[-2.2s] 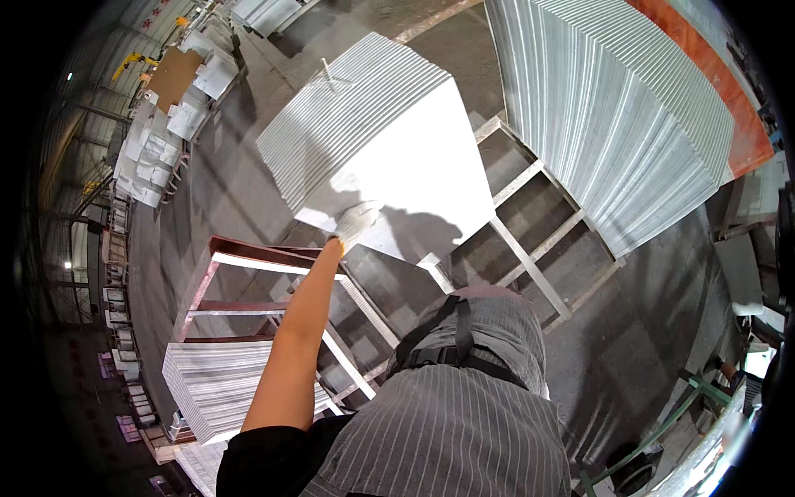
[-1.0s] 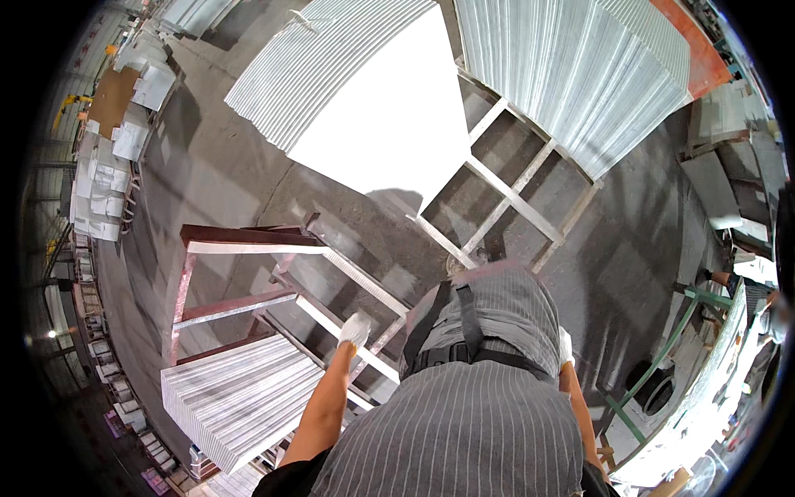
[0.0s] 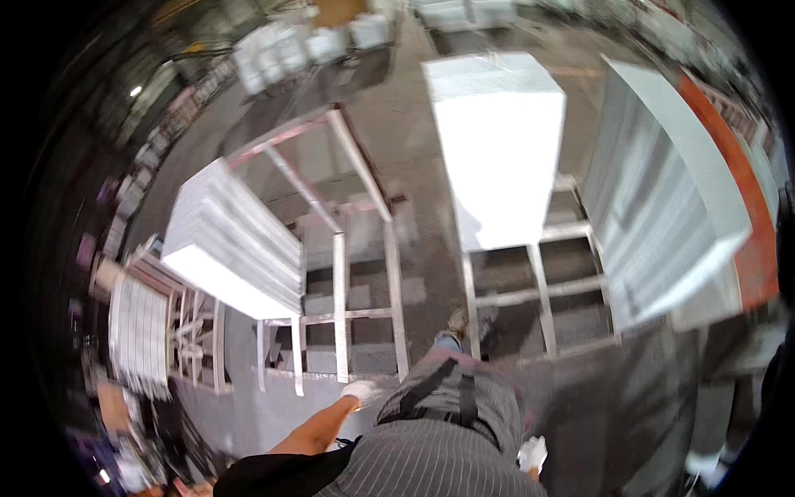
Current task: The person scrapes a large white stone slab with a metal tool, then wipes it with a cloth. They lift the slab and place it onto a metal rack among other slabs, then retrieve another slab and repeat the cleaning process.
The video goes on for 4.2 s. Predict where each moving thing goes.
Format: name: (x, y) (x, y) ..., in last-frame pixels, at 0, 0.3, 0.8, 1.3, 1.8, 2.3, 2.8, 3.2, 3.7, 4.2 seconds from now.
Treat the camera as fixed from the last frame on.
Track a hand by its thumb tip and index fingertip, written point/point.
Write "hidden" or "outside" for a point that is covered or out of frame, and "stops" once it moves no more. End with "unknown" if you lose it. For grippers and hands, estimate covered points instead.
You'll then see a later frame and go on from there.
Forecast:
left hand: (387, 387)/(384, 388) (371, 403)/(367, 410) (382, 407)/(385, 408) (312, 428)/(312, 428) outside/(374, 496) (368, 492)/(376, 496) (318, 485)/(326, 487) (282, 467)/(290, 471) (278, 462)/(279, 461) (243, 404)/(248, 407)
right hand: (536, 438)/(536, 442) (537, 408)/(535, 414) (514, 408)/(508, 413) (448, 395)/(444, 400) (462, 382)/(461, 390) (440, 384)/(444, 392) (399, 400)/(398, 406) (342, 407)/(347, 412) (328, 384)/(334, 385) (309, 356)/(316, 356)

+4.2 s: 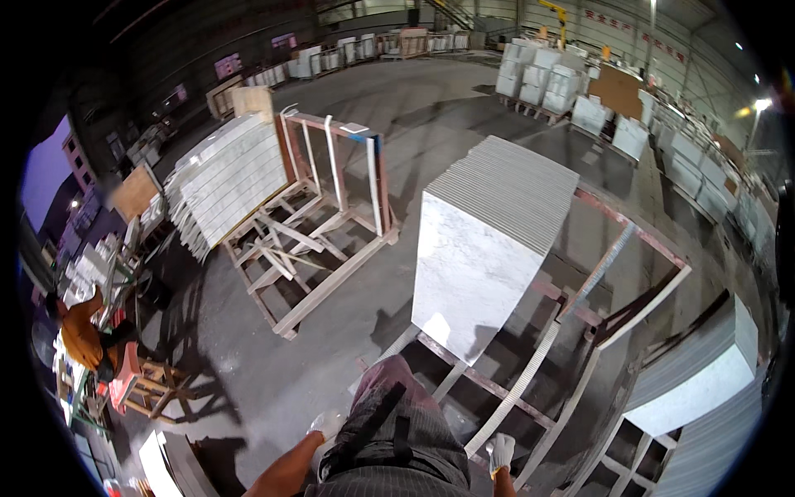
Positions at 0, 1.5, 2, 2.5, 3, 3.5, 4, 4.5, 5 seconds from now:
large white marble slab: (470, 276) (459, 270) (459, 270) (463, 270) (452, 279) (433, 300) (435, 300) (439, 296) (442, 292)
left hand: (345, 417)/(341, 418) (418, 199)/(408, 200) (424, 195)/(416, 194) (426, 193)/(418, 194) (409, 205)/(407, 207) (377, 228)/(384, 225) (377, 225)/(385, 223) (388, 269)/(390, 262) (399, 274)/(402, 265)
right hand: (499, 434)/(499, 435) (541, 270)/(542, 278) (542, 263)/(543, 273) (542, 261)/(545, 272) (534, 280)/(531, 282) (508, 317)/(499, 316) (510, 324)/(501, 319) (527, 300)/(522, 298) (515, 324)/(518, 321)

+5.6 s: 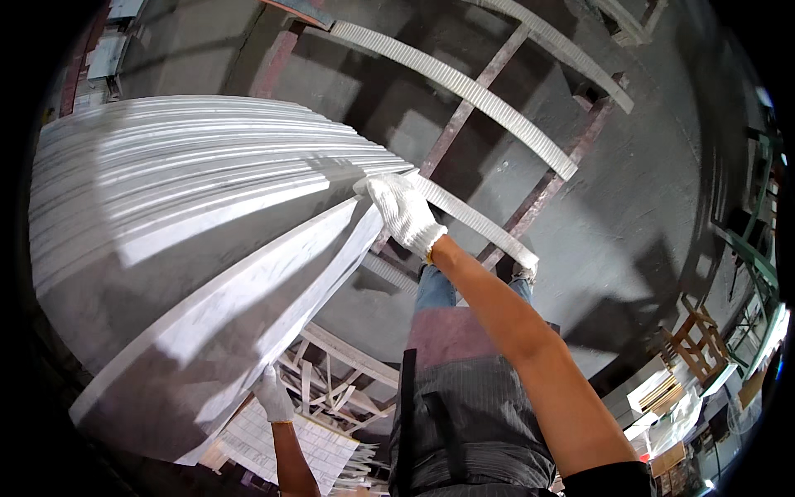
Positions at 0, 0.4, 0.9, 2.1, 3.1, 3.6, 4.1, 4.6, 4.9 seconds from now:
large white marble slab: (236, 326) (270, 324) (285, 308) (700, 395) (700, 423) (719, 401) (722, 401) (740, 373) (755, 353)
left hand: (270, 368)/(266, 359) (269, 371)/(254, 366) (260, 374)/(248, 370) (490, 442)/(502, 429) (680, 437)/(660, 452) (723, 395)/(716, 404) (728, 393)/(719, 395) (740, 371)/(734, 381) (757, 350)/(751, 356)
right hand: (369, 190)/(362, 191) (354, 196)/(355, 205) (351, 200)/(354, 209) unknown

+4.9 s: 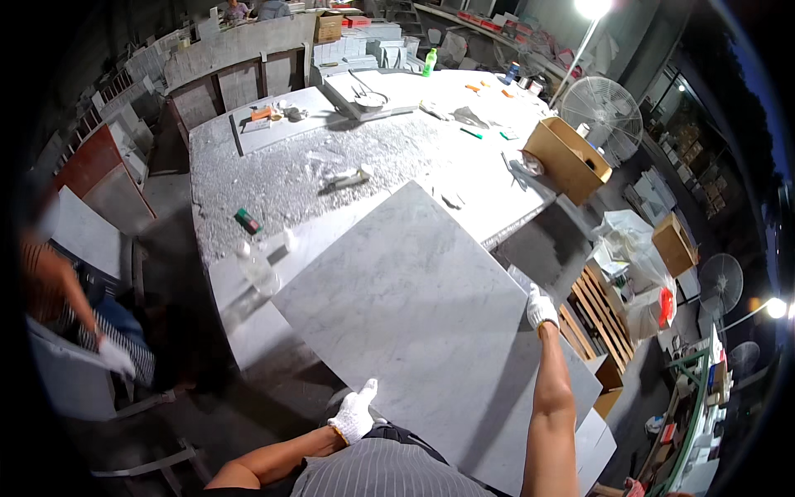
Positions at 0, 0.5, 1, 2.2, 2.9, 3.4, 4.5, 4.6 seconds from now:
large white marble slab: (429, 323) (421, 266) (426, 232) (410, 235) (413, 225) (415, 214) (425, 223) (427, 223)
left hand: (376, 379)/(382, 395) (366, 317)/(375, 334) (384, 287)/(384, 297) (409, 303)/(430, 318) (415, 288)/(423, 313) (440, 281)/(443, 292) (355, 193)/(335, 188) (353, 194)/(333, 188)
right hand: (536, 284)/(538, 301) (515, 218)/(518, 243) (466, 171)/(470, 179) (411, 183)/(414, 186) (409, 172)/(416, 175) (369, 168)/(361, 164) (358, 182)/(355, 184) (358, 182)/(355, 184)

